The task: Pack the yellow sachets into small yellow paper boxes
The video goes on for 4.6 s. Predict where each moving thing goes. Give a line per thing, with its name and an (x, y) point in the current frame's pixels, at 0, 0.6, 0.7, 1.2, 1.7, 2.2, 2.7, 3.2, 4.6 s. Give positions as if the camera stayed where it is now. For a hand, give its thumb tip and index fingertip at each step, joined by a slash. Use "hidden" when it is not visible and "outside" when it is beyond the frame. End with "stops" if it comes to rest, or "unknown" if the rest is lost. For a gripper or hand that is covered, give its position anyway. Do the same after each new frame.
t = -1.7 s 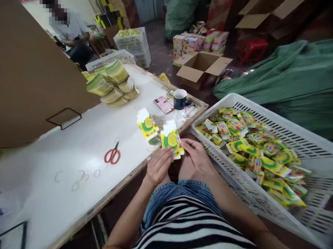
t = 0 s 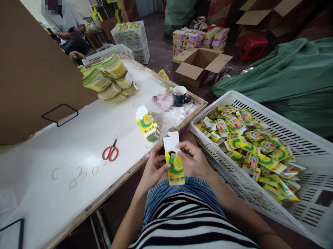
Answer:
small yellow paper box: (175, 165) (175, 162) (175, 162) (177, 161) (264, 134) stops
small yellow paper box: (146, 122) (146, 122) (146, 122) (146, 122) (147, 122) (145, 123) (147, 125) (169, 138) (173, 149)
left hand: (172, 165)/(166, 145) (173, 161)/(172, 148) (173, 161)/(171, 148) (176, 161)/(172, 148) (152, 134)/(150, 125) (150, 138)/(151, 130) (147, 135)/(150, 133) (166, 160)/(163, 148) (173, 156)/(161, 142)
right hand: (177, 153)/(174, 149) (178, 155)/(175, 148) (178, 155)/(176, 149) (179, 151)/(175, 147) (207, 138)/(204, 136) (179, 147)/(176, 147) (169, 139)/(166, 140) (176, 138)/(176, 135) (177, 151)/(179, 140)

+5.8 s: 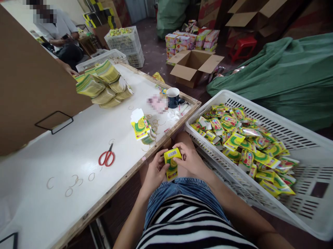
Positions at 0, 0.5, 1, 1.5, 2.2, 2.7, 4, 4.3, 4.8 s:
small yellow paper box: (172, 163) (174, 164) (213, 139) (239, 145) stops
small yellow paper box: (140, 126) (140, 126) (140, 126) (154, 136) (166, 162) (168, 155) (170, 163) (171, 163) (173, 161)
left hand: (171, 164)/(168, 151) (173, 163)/(169, 152) (160, 147)/(157, 138) (143, 149)/(148, 143) (161, 163)/(171, 155) (166, 157)/(163, 148) (168, 164)/(167, 151) (170, 163)/(166, 149) (173, 161)/(169, 148)
right hand: (174, 159)/(172, 149) (176, 159)/(171, 150) (207, 138)/(207, 134) (182, 145)/(176, 146) (171, 157)/(171, 156) (171, 157)/(174, 160) (174, 156)/(170, 149) (171, 160)/(170, 150) (177, 152)/(173, 147)

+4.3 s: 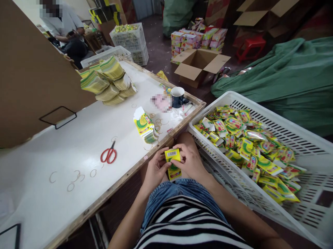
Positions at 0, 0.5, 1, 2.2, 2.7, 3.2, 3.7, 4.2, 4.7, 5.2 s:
small yellow paper box: (143, 122) (143, 122) (142, 123) (168, 156) (168, 153) (172, 160) (174, 166) (175, 163) (184, 160) (247, 148)
left hand: (173, 163)/(169, 149) (176, 162)/(172, 148) (148, 134)/(145, 125) (167, 156)/(170, 148) (169, 154)/(168, 151) (171, 165)/(165, 147) (173, 168)/(165, 146) (175, 163)/(172, 150) (181, 159)/(176, 144) (144, 134)/(145, 130)
right hand: (174, 160)/(173, 150) (180, 152)/(177, 147) (204, 142)/(201, 141) (173, 155)/(172, 150) (173, 155)/(174, 154) (176, 157)/(173, 146) (177, 153)/(175, 139) (176, 157)/(173, 148) (187, 148)/(182, 145) (182, 147)/(178, 146)

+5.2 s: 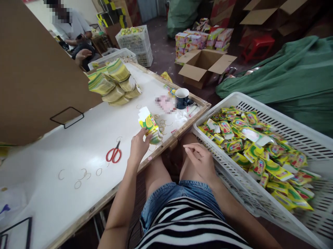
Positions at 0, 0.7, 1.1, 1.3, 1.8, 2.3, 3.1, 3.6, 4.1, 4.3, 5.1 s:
small yellow paper box: (148, 122) (175, 163) (174, 158) (176, 156) (182, 172) (180, 164) hidden hidden hidden hidden hidden
small yellow paper box: hidden (148, 123) (148, 123) (148, 123) (148, 123) (148, 123) (148, 123) (150, 124) (156, 129) (161, 146) (175, 152)
left hand: (149, 135)/(150, 131) (168, 162)/(177, 149) (174, 159)/(174, 150) (176, 158)/(172, 148) (179, 172)/(175, 156) (179, 165)/(177, 151) (159, 139)/(152, 126) (155, 139)/(154, 131) (147, 139)/(144, 132) (154, 148)/(160, 140) (173, 160)/(166, 141)
right hand: (186, 149)/(183, 148) (181, 158)/(180, 157) (179, 163)/(179, 159) (180, 157)/(182, 161) (184, 158)/(182, 162) (182, 160)/(179, 149) (223, 140)/(229, 133) (159, 129)/(160, 123) (164, 130)/(163, 129) (170, 147)/(169, 144) (178, 157)/(177, 140)

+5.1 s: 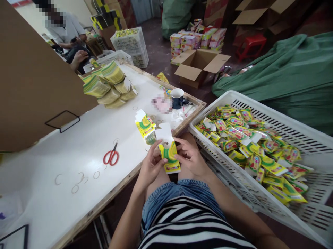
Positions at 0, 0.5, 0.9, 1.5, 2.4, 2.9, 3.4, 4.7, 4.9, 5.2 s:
small yellow paper box: (169, 152) (176, 164) (176, 160) (182, 161) hidden hidden hidden hidden hidden hidden
small yellow paper box: (145, 124) (145, 124) (145, 124) (145, 124) (150, 127) (152, 148) (160, 150) (172, 166) stops
left hand: (169, 160)/(162, 141) (174, 168)/(166, 143) (175, 162)/(172, 148) (182, 164)/(178, 148) (152, 142)/(149, 133) (147, 155)/(158, 147) (159, 152)/(160, 145) (170, 163)/(167, 151) stops
right hand: (174, 156)/(172, 140) (179, 151)/(174, 150) (177, 156)/(174, 146) (184, 150)/(178, 146) (158, 129)/(158, 129) (164, 154)/(164, 149) (169, 155)/(171, 157) (176, 155)/(169, 153) (174, 159)/(169, 150) (172, 157)/(169, 150)

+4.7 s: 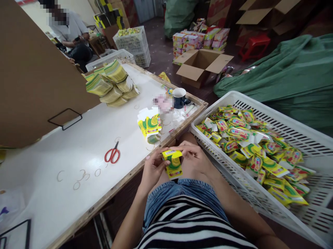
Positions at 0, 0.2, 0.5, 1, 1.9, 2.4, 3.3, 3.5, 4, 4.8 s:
small yellow paper box: (152, 123) (152, 123) (152, 123) (152, 123) (172, 132) (169, 156) (167, 152) (167, 153) (169, 158) (172, 151)
left hand: (171, 161)/(168, 150) (173, 162)/(171, 149) (172, 162)/(169, 148) (175, 159)/(171, 148) (172, 156)/(173, 145) (163, 157)/(172, 147) (170, 161)/(169, 144) (172, 160)/(167, 145) (171, 160)/(174, 151) (171, 156)/(161, 143)
right hand: (177, 154)/(170, 151) (175, 158)/(171, 148) (173, 156)/(170, 148) (178, 151)/(174, 147) (178, 138)/(177, 136) (175, 155)/(175, 153) (172, 156)/(177, 143) (172, 155)/(169, 146) (169, 152)/(169, 155) (176, 150)/(177, 140)

